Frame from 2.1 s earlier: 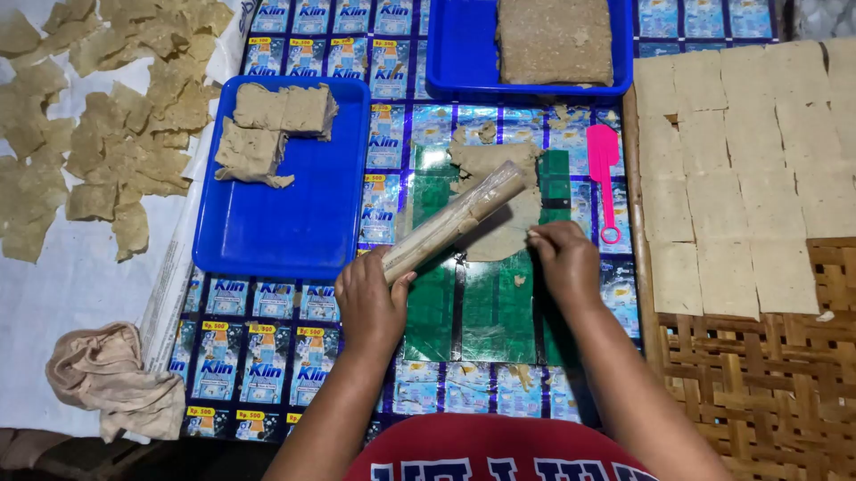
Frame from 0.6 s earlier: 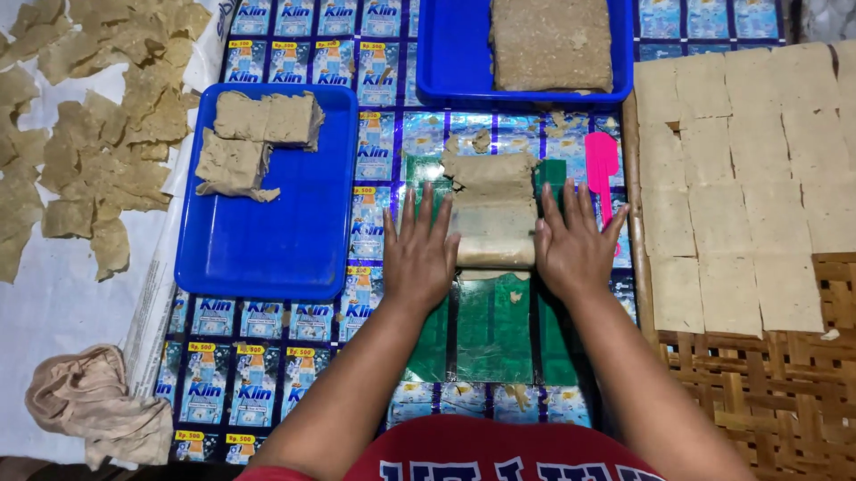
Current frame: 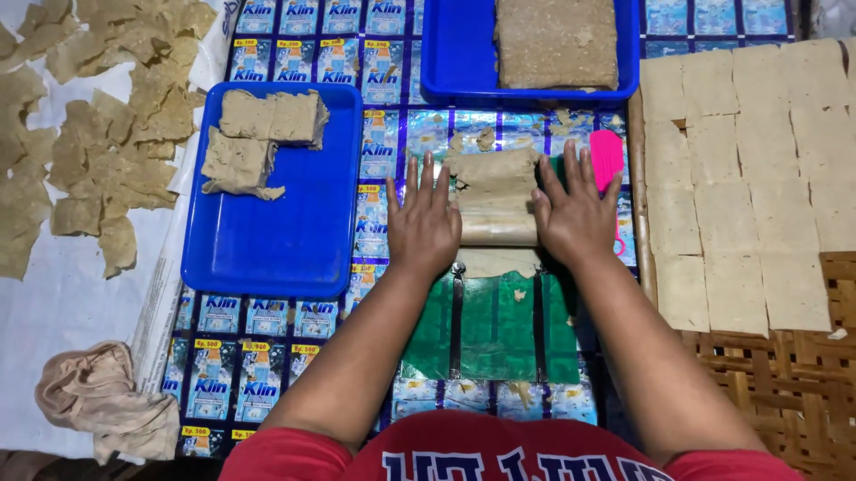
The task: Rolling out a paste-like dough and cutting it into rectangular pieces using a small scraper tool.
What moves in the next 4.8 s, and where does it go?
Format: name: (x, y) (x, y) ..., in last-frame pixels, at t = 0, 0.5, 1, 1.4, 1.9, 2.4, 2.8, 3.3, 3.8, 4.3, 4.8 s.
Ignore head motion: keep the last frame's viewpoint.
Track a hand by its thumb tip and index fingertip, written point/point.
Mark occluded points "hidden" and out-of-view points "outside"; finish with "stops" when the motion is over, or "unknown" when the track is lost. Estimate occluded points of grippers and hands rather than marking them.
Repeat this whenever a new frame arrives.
wooden rolling pin: (496, 228) (489, 283) (500, 187) (503, 202) (502, 216) (489, 268) (496, 256) (382, 200) (388, 201) stops
pink plastic scraper: (609, 183) (609, 183) (609, 183) (609, 183) (609, 183) (609, 183) (606, 179) (628, 216) (607, 217) (573, 215) (541, 214)
left hand: (454, 200)/(445, 167) (446, 304)/(448, 264) (454, 203)/(461, 171) (467, 217)/(468, 184) (456, 186)/(450, 155) (447, 293)/(453, 256) (452, 294)/(437, 258) (402, 269)/(367, 237) (404, 271)/(377, 242) stops
right hand: (536, 192)/(543, 159) (530, 301)/(549, 256) (550, 206)/(543, 169) (544, 221)/(540, 185) (544, 169)/(552, 133) (537, 289)/(554, 243) (604, 191)/(612, 181) (612, 218)/(614, 215) (593, 222)/(592, 223) (558, 218)/(560, 220) (528, 219)/(530, 218)

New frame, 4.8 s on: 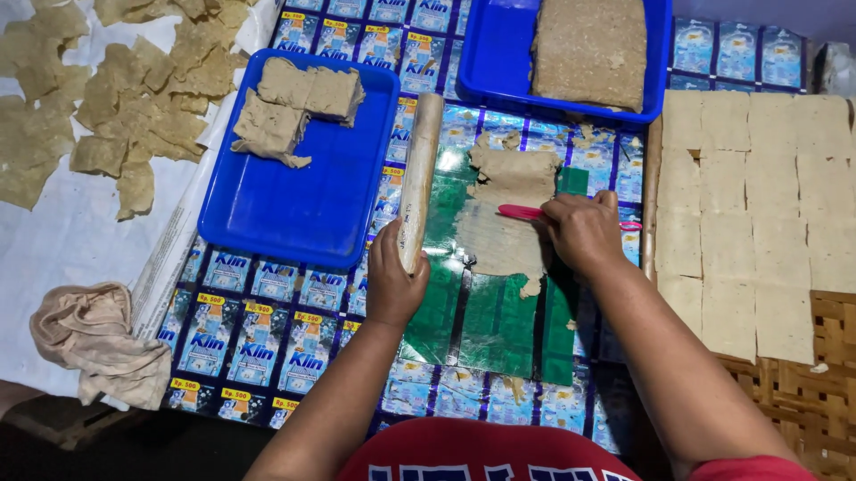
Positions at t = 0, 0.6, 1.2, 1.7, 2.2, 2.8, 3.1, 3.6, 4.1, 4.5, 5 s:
pink plastic scraper: (562, 218) (579, 233) (551, 319) (550, 309) (550, 277) (493, 301) (483, 302) (483, 283) (508, 252) (622, 268) (599, 263)
right hand: (547, 221)/(550, 221) (568, 234)/(578, 235) (549, 310)/(560, 317) (544, 297)/(556, 299) (549, 264)/(562, 265) (491, 293)/(502, 293) (482, 292)/(493, 294) (482, 270)/(492, 273) (503, 243)/(514, 241) (605, 271)/(602, 272) (585, 268)/(582, 268)

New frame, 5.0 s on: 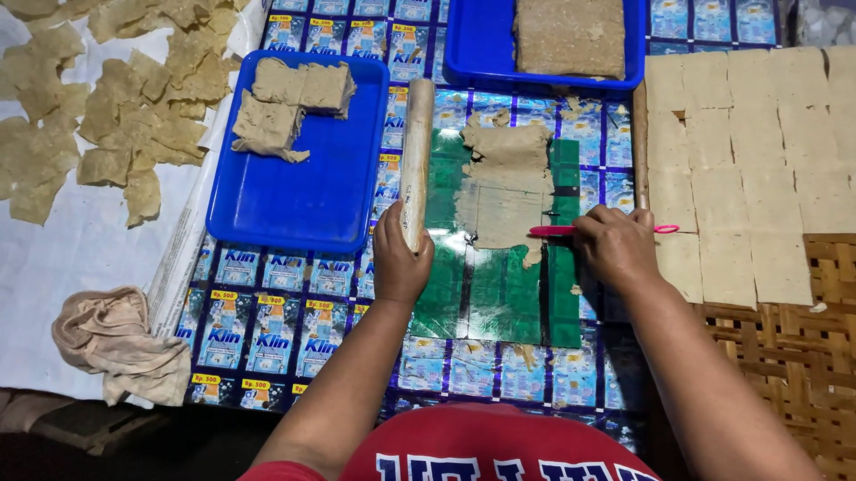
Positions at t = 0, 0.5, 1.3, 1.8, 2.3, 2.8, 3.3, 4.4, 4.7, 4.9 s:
pink plastic scraper: (595, 230) (548, 229) (552, 283) (559, 279) (558, 272) (565, 240) (539, 282) (587, 226) (598, 236) (592, 238)
thin rectangular dough piece: hidden (510, 211) (510, 211) (510, 211) (510, 211) (510, 211) (510, 211) (526, 201) (513, 197) (488, 194)
left hand: (423, 234)/(402, 202) (420, 234)/(400, 203) (421, 236)/(399, 203) (424, 238)/(401, 205) (424, 237)/(402, 204) (424, 235)/(402, 203) (424, 235)/(403, 203) (535, 223)/(530, 199) (517, 195)/(515, 192) (484, 178)/(484, 176)
right hand: (581, 238)/(579, 238) (534, 236)/(531, 234) (543, 275)/(552, 287) (556, 283)/(564, 287) (558, 273)/(564, 278) (562, 242)/(570, 246) (531, 285)/(536, 289) (576, 220)/(573, 226) (599, 244)/(575, 229) (579, 264)/(576, 233)

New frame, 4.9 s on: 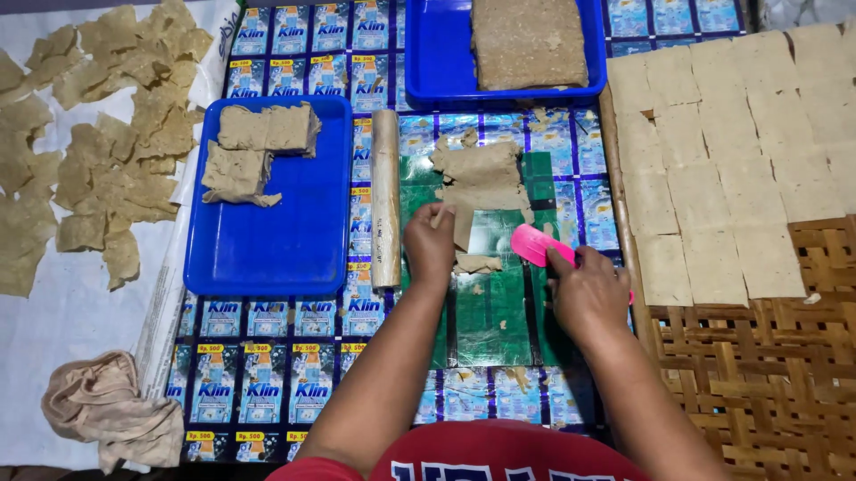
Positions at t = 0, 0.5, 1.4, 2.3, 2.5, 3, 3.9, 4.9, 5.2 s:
pink plastic scraper: (564, 259) (570, 278) (570, 278) (570, 278) (570, 278) (566, 277) (491, 282) (541, 170) (522, 174)
thin rectangular dough piece: (456, 224) (505, 258) (838, 239) (837, 277) (840, 278) (775, 283) stops
left hand: (449, 210)/(449, 207) (481, 243)/(478, 235) (522, 326)/(523, 311) (525, 329)/(530, 316) (524, 329)/(527, 315) (526, 324)/(530, 309) (459, 320)/(444, 293) (470, 195)/(465, 164) (484, 190)/(478, 158)
right hand: (555, 286)/(549, 254) (556, 258)/(524, 257) outside/(853, 254) outside outside (598, 292)/(594, 273) (502, 288)/(484, 278) (554, 176)/(543, 170) (544, 181)/(514, 167)

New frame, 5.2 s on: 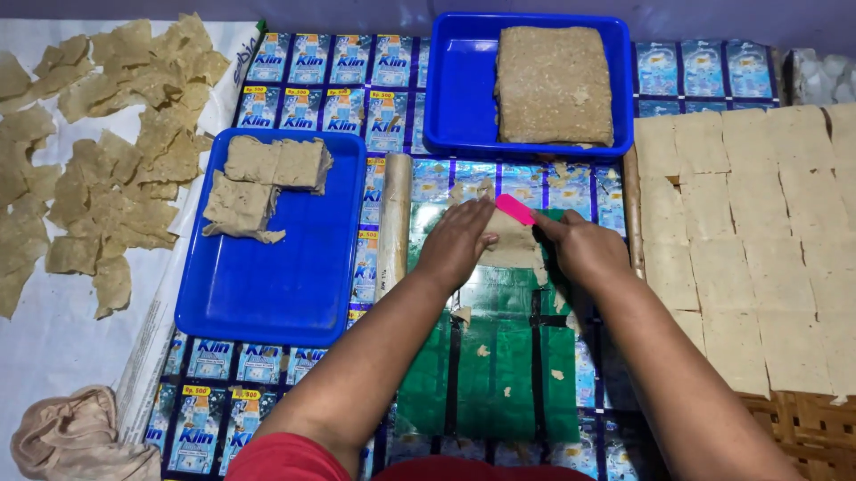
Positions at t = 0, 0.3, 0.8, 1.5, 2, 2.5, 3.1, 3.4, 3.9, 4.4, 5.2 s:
wooden rolling pin: (393, 232) (393, 232) (394, 239) (499, 243) (496, 254) (500, 234) (495, 249) (495, 254) (490, 266) (485, 300) (485, 279)
pink plastic scraper: (539, 224) (534, 232) (483, 363) (476, 377) stops
left hand: (498, 237)/(495, 203) (499, 240)/(497, 208) (392, 291)/(375, 247) (475, 262)/(469, 226) (461, 224)/(448, 234) (463, 206)/(448, 216) (456, 217)/(444, 227) (454, 221)/(444, 213) (450, 240)/(447, 197) (450, 308)/(441, 266) (447, 264)/(442, 235)
right hand: (561, 233)/(531, 215) (539, 256)/(532, 223) (482, 378)/(474, 354) (536, 219)/(548, 230) (537, 229)/(543, 242) (542, 207)/(553, 223) (539, 225)/(546, 236) (537, 233)/(551, 226) (532, 231)/(538, 192) (520, 301)/(542, 259) (521, 257)/(535, 225)

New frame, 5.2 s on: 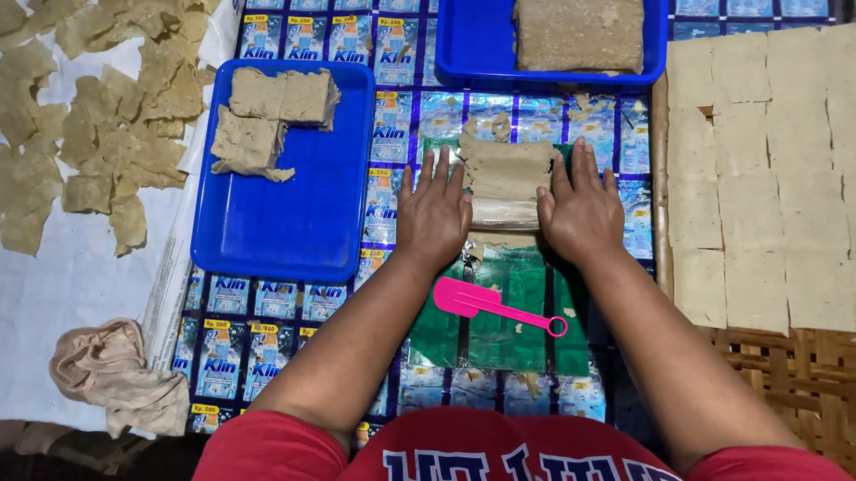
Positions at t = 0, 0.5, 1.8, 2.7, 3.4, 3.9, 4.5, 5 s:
wooden rolling pin: (504, 214) (497, 250) (502, 194) (489, 255) (498, 218) (506, 191) (414, 166) (402, 190)
pink plastic scraper: (492, 306) (492, 306) (492, 306) (492, 306) (492, 306) (492, 306) (504, 322) (541, 304)
left hand: (466, 195)/(461, 167) (457, 269)/(455, 230) (451, 147)/(439, 98) (443, 279)/(443, 239) (465, 192)/(450, 155) (495, 199)/(470, 137) (419, 225)/(385, 201) (437, 267)/(433, 227)
right hand: (542, 190)/(559, 157) (535, 261)/(564, 217) (539, 138)/(561, 94) (527, 272)/(558, 228) (532, 192)/(559, 159) (568, 118)/(581, 78) (506, 342)/(506, 314) (537, 301)/(550, 296)

